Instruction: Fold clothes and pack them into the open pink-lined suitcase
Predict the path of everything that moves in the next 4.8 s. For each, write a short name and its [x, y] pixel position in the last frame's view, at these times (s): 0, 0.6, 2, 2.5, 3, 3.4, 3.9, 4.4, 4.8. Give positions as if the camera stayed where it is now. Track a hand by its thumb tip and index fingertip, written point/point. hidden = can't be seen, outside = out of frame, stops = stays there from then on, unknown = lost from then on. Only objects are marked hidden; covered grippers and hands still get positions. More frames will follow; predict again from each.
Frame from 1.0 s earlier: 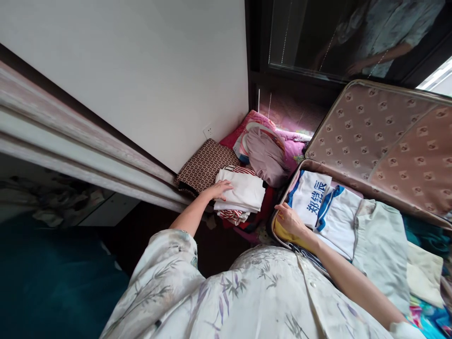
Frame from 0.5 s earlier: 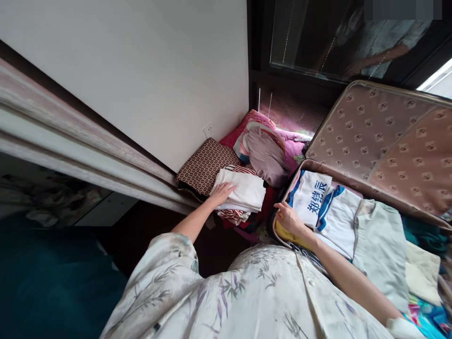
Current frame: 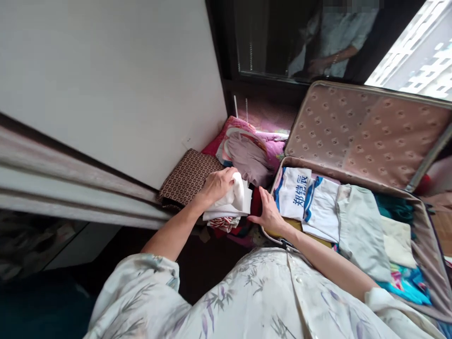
folded white garment: [232, 191] [329, 220] [393, 236] [386, 235] [395, 233] [392, 236] [396, 238] stops
left hand: [232, 180]/[238, 174] [325, 197]/[326, 197] [391, 206]/[389, 206] [381, 210]/[378, 201] [403, 198]/[393, 192] [388, 234]/[396, 221] [377, 232]/[379, 225] [223, 214]/[223, 203] [216, 208]/[224, 201]
right hand: [249, 217]/[257, 188] [364, 251]/[356, 244] [416, 267]/[403, 256] [406, 263]/[397, 260] [422, 265]/[409, 260] [396, 263]/[407, 251] [378, 261]/[383, 249] [337, 229]/[337, 216] [278, 219]/[271, 211]

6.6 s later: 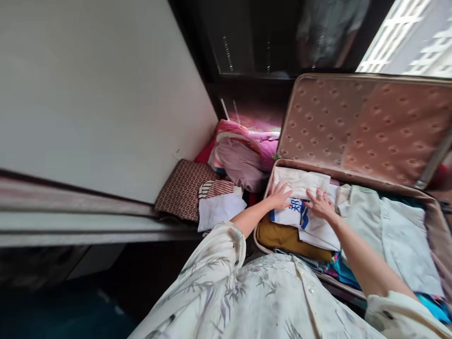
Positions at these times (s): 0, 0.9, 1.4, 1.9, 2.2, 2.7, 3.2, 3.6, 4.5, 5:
folded lavender-white garment: [220, 210] [221, 211] [227, 223] [288, 246] [342, 222] [404, 239] [396, 274] [386, 272] [390, 280] [390, 280]
red-and-white striped garment: [222, 188] [222, 188] [222, 188] [222, 188] [222, 188] [222, 188] [222, 188] [222, 188] [217, 207] [215, 204]
left hand: [289, 206]/[291, 193] [217, 225]/[222, 214] [212, 225]/[214, 220] [265, 229]/[263, 226] [316, 208]/[310, 207] [369, 222]/[365, 220] [361, 278]/[376, 273] [356, 283]/[375, 266] [233, 215]/[220, 202] [233, 195]/[222, 185]
right hand: [304, 202]/[306, 192] [239, 228]/[233, 218] [241, 216]/[237, 213] [318, 256]/[317, 251] [382, 242]/[374, 234] outside/[438, 245] [425, 302]/[414, 282] [395, 295]/[399, 265] [289, 245]/[283, 233] [284, 250]/[281, 240]

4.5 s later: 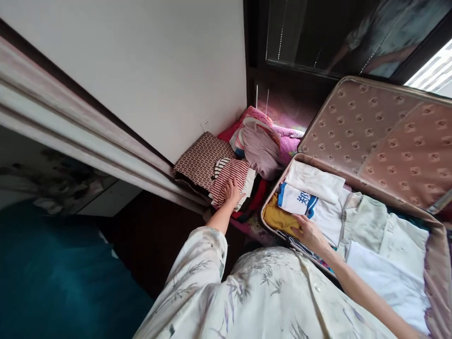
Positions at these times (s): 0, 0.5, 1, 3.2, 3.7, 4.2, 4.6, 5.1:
red-and-white striped garment: [232, 181] [230, 178] hidden [389, 240] [385, 238] stops
black-and-white striped garment: [220, 168] [220, 168] [220, 168] [220, 168] [230, 178] [231, 182] [240, 178] [241, 177]
left hand: [244, 192]/[235, 177] [248, 175]/[240, 163] unknown
right hand: [294, 227]/[290, 216] [288, 230]/[286, 223] [283, 221]/[280, 215] [379, 252]/[387, 244] [316, 210]/[320, 200] [263, 199]/[261, 190] [252, 181]/[256, 180] [253, 174]/[256, 172]

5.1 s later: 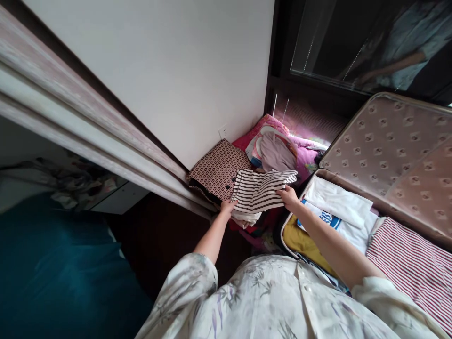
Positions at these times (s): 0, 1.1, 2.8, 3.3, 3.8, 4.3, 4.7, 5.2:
black-and-white striped garment: [260, 190] [342, 246] [366, 252] stops
ivory satin garment: [247, 217] [247, 217] [252, 193] [290, 191] [362, 218] [444, 264] outside [429, 251]
left hand: [240, 199]/[238, 200] [293, 236]/[304, 220] [248, 184]/[247, 189] [286, 205]/[284, 193] [324, 198]/[319, 195] unknown
right hand: [274, 190]/[277, 188] [367, 279]/[371, 262] [280, 207]/[279, 197] [278, 199]/[275, 194] [374, 215]/[363, 208] [405, 240]/[389, 231] outside/[438, 253] [442, 260]/[427, 244]

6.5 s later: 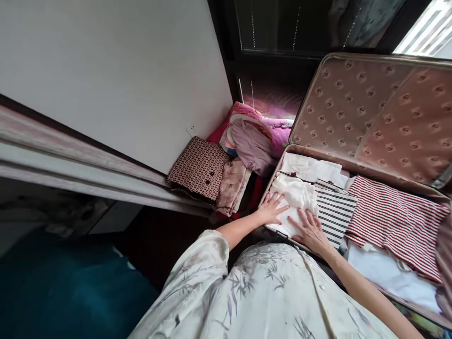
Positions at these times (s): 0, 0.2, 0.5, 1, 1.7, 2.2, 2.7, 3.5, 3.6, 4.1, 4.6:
pale pink floral garment: [231, 186] [231, 186] [230, 182] [227, 178] [229, 173] [318, 168] [319, 171] [315, 171] stops
cream knit garment: [244, 186] [244, 186] [244, 186] [244, 186] [244, 186] [244, 186] [244, 186] [233, 174] [233, 175] [227, 178] [351, 188]
left hand: [281, 225]/[290, 208] [274, 210]/[279, 201] [234, 201]/[232, 194] [220, 194]/[223, 193] [219, 200]/[227, 197] [284, 174]/[292, 173] [304, 191]/[302, 176] [225, 196]/[230, 192] [226, 199]/[231, 194] [217, 214]/[224, 207] [299, 187]/[312, 184]
right hand: [294, 235]/[288, 219] [295, 234]/[289, 219] [289, 217]/[285, 203] [235, 190]/[238, 194] [231, 174]/[234, 173] [321, 179]/[324, 181] [320, 183]/[329, 175] [239, 181]/[242, 183] [235, 177]/[237, 180] [233, 166]/[236, 166] [367, 188]/[376, 187]

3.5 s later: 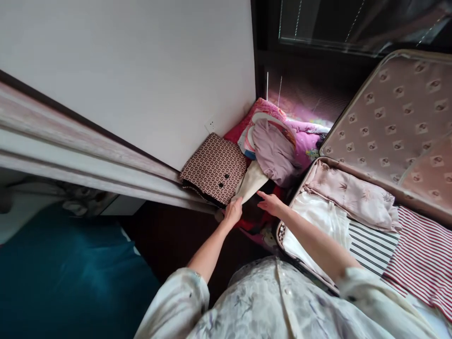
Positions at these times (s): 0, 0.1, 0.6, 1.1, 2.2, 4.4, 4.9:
cream knit garment: [251, 182] [252, 184] [245, 187] [402, 228] [451, 258] stops
red, black and brown garment: [256, 209] [256, 209] [256, 209] [256, 209] [256, 209] [262, 196] [403, 238]
left hand: [240, 205]/[245, 199] [240, 208]/[246, 203] [231, 225]/[238, 217] [337, 216]/[353, 213] [324, 223]/[326, 218] [255, 214]/[260, 209] [434, 296]/[389, 240]
right hand: [258, 191]/[260, 193] [253, 185]/[254, 188] [254, 174]/[256, 174] [430, 233]/[444, 233] outside [266, 208]/[269, 207] [424, 286]/[408, 246]

